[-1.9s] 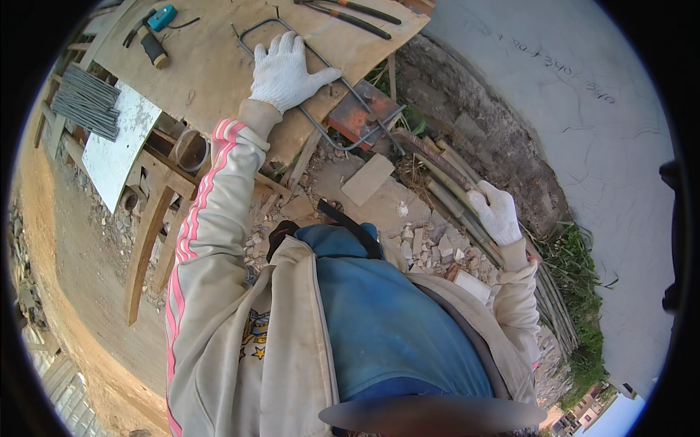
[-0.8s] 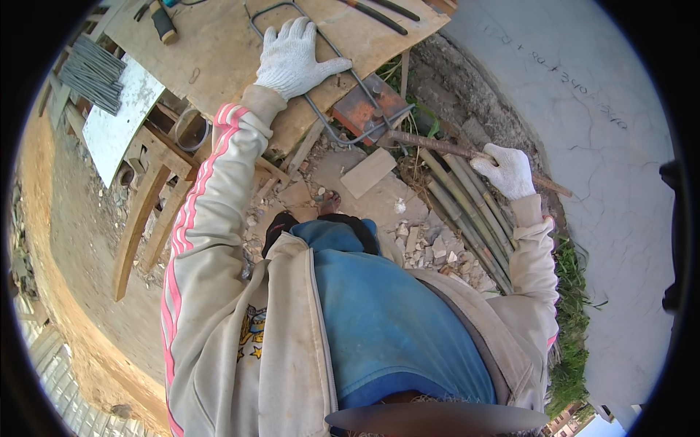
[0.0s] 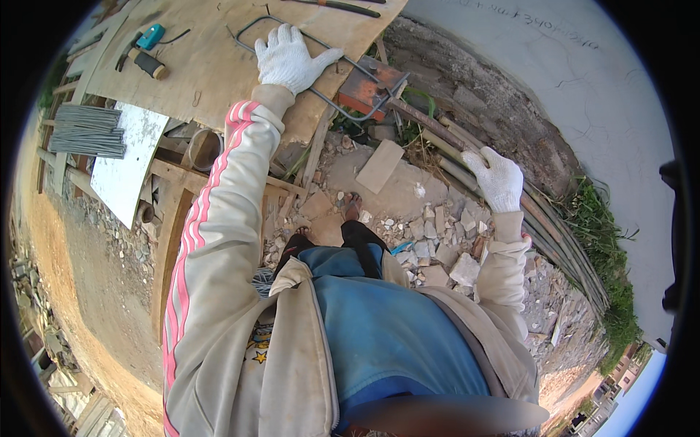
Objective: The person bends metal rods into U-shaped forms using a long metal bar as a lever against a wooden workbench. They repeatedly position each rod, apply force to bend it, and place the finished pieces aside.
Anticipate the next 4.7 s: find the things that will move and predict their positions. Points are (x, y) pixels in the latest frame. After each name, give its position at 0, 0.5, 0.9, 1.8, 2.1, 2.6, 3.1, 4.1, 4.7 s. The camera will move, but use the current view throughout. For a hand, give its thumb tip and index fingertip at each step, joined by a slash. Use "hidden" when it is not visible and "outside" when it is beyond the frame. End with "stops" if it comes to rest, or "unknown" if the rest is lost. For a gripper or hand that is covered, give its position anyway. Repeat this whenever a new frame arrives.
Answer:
long rusty metal lever bar: (478, 160) (459, 191) (440, 218) (449, 223) (435, 226) (350, 235) (295, 216) (571, 294) (460, 186)
rectangular bent steel rod: (319, 69) (320, 63) (328, 56) (323, 55) (325, 54) (332, 51) (332, 52) (323, 50) (319, 55)
left hand: (337, 54)/(291, 26) (349, 51)/(303, 27) (358, 48)/(311, 25) (351, 47)/(304, 24) (351, 46)/(304, 23) (358, 46)/(317, 24) (360, 52)/(325, 26) (285, 30)/(251, 31) (265, 35)/(232, 25)
right hand: (463, 156)/(482, 166) (444, 181)/(459, 197) (430, 206)/(441, 210) (470, 328)/(458, 321) (447, 338)/(436, 332) (320, 340)/(317, 336) (244, 283)/(237, 302) (425, 335)/(429, 331) (435, 190)/(440, 192)

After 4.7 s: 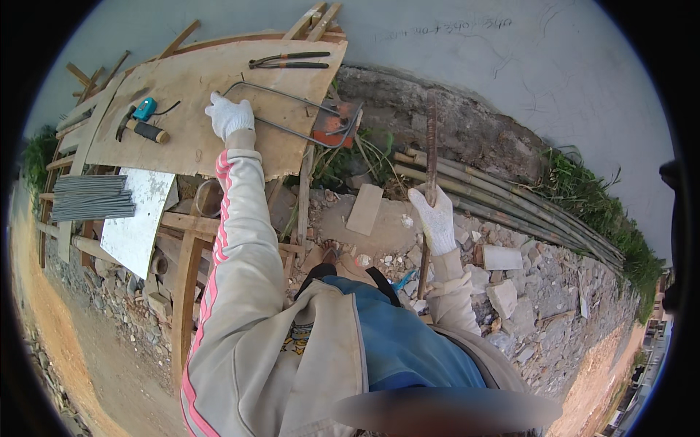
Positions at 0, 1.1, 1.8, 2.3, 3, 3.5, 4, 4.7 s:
long rusty metal lever bar: (431, 180) (380, 106) (369, 124) (377, 123) (385, 124) (377, 119) (372, 122) (409, 129)
rectangular bent steel rod: (289, 111) (285, 147) (303, 182) stops
left hand: (242, 101)/(214, 96) (164, 179)/(187, 136) (244, 240)/(250, 240) (251, 240)/(260, 241) (238, 236)/(239, 234) (249, 236)/(251, 237) (249, 230)/(249, 235) (242, 222)/(242, 231)
right hand: (411, 191)/(417, 193) (364, 111)/(368, 115) (354, 128)/(359, 130) (361, 128)/(366, 131) (370, 136)/(374, 138) (364, 132)/(368, 134) (358, 128)/(361, 131) (415, 138)/(413, 137)

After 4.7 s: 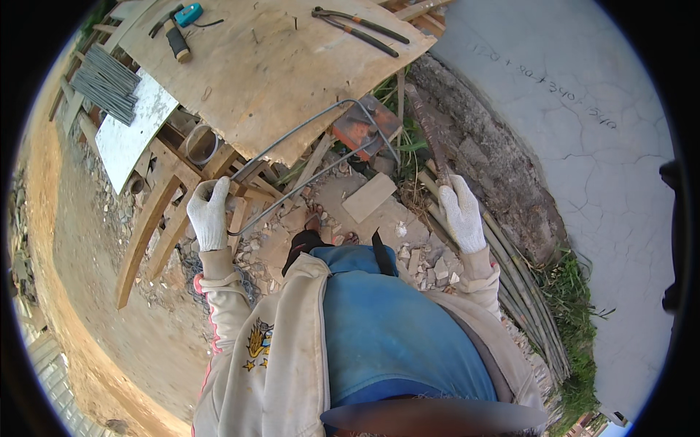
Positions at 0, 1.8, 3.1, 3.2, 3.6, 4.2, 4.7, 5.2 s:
long rusty metal lever bar: (443, 173) (462, 155) (402, 239) (407, 247) (416, 253) (406, 261) (377, 270) (308, 253)
rectangular bent steel rod: (308, 164) (292, 155) (304, 165) (306, 162) (307, 162) (304, 155) (303, 159) (300, 170)
left hand: (224, 179)/(223, 184) (223, 171)/(222, 176) (254, 163)/(260, 172) (257, 162)/(263, 171) (256, 161)/(261, 175) (252, 158)/(257, 173) (258, 161)/(262, 174) (260, 172)/(266, 186)
right hand: (442, 188)/(443, 182) (454, 159)/(463, 158) (398, 218)/(409, 228) (399, 224)/(411, 234) (411, 301)/(415, 305) (400, 307)/(405, 310) (362, 348)/(352, 354) (264, 320)/(257, 330)

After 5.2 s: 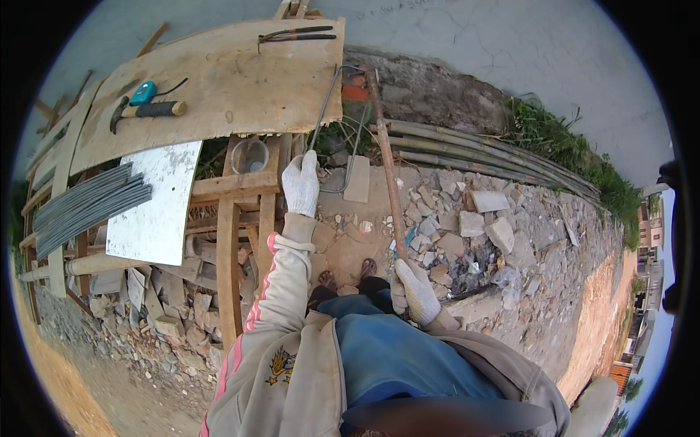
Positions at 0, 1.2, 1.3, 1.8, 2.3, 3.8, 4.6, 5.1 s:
long rusty metal lever bar: (390, 175) (345, 175) (353, 175) (428, 137) (417, 190) hidden (386, 214) (426, 140)
rectangular bent steel rod: (339, 129) (338, 127) (338, 128) (363, 122) (357, 267) hidden hidden hidden
straight steel rod: hidden hidden hidden hidden hidden hidden (101, 244) (134, 186)
left hand: (311, 151)/(317, 166) (309, 154)/(315, 166) (308, 153)/(313, 165) (337, 154)/(338, 163) (352, 266)/(342, 272) (209, 236)/(206, 225) (92, 237)/(96, 246) (103, 185)/(107, 184)
right hand: (401, 259)/(402, 278) (312, 257)/(318, 273) (327, 258)/(335, 277) (399, 249)/(400, 258) (417, 212)/(422, 201) (396, 222)/(399, 215) (393, 215)/(399, 212) (413, 147)/(415, 147)

